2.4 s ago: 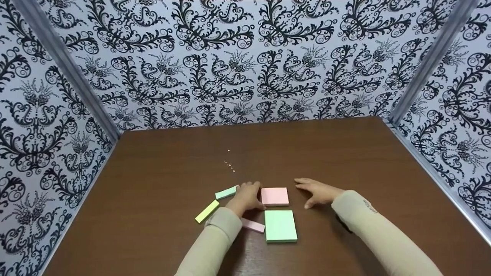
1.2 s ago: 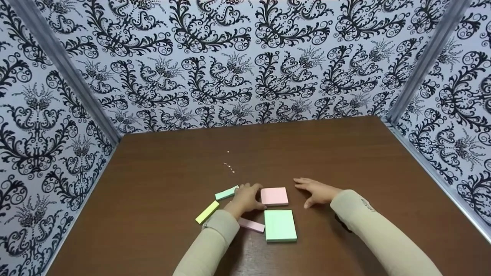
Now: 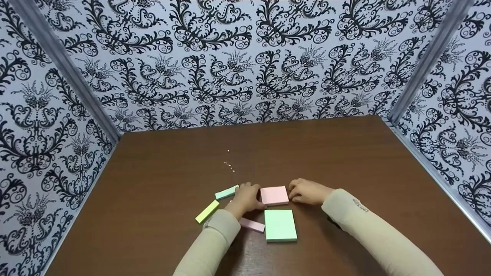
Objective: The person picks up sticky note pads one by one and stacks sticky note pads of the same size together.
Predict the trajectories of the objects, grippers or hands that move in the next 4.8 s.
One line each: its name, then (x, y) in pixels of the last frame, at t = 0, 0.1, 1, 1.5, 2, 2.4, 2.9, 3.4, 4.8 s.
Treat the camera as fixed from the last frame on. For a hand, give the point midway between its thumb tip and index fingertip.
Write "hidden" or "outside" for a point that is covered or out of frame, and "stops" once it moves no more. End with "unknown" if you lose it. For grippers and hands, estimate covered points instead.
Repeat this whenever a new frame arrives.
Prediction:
narrow pink sticky note pad: (252, 225) (252, 225) (252, 225) (252, 225) (252, 225) (251, 224) (251, 221) (251, 222) (248, 215)
left hand: (265, 200) (265, 200) (262, 196) (228, 196) (226, 216) (233, 228) (239, 227) (235, 222) (235, 220)
right hand: (293, 202) (292, 202) (297, 201) (277, 192) (255, 221) (252, 224) (251, 219) (250, 218) (251, 211)

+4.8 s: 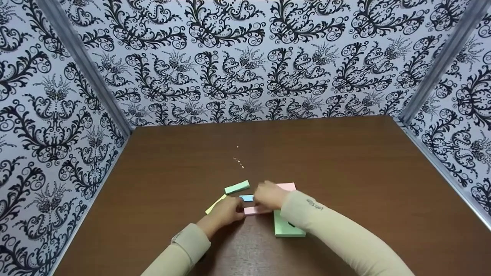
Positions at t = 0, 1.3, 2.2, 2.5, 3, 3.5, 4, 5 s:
narrow blue sticky note pad: (251, 198) (249, 197) (248, 209) stops
narrow green sticky note pad: (237, 187) (237, 187) (237, 187) (237, 187) (237, 187) (237, 187) (236, 188) (252, 192)
right hand: (260, 206) (253, 201) (249, 211) (249, 211) (250, 211) (250, 212) (247, 193) (261, 199)

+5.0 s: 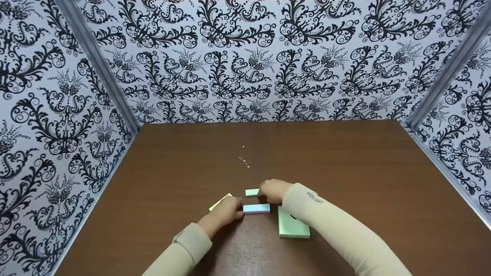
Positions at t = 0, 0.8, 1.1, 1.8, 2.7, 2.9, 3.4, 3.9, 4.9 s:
narrow green sticky note pad: (257, 192) (257, 193) (257, 195) (254, 207) (253, 207) (253, 207) stops
left hand: (243, 214) (244, 214) (244, 214) (243, 214) (245, 213) (243, 213) (243, 213) (245, 214) (218, 208)
right hand: (265, 199) (260, 195) (263, 198) (258, 209) (257, 210) (257, 210) (253, 208) (254, 209) (252, 206)

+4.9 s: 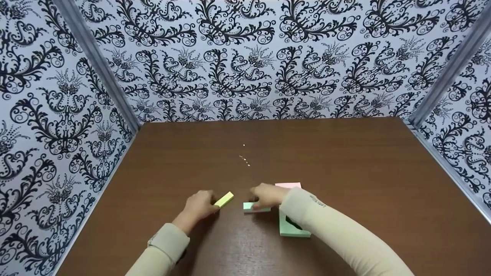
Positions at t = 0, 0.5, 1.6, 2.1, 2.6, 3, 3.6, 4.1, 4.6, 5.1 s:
narrow yellow sticky note pad: (222, 202) (229, 197) (252, 197) (254, 197) (255, 190) (256, 202) stops
left hand: (218, 207) (224, 206) (244, 201) (241, 206) (246, 211) stops
right hand: (253, 205) (256, 192) (259, 196) (259, 196) (263, 194) (264, 204) (260, 208) stops

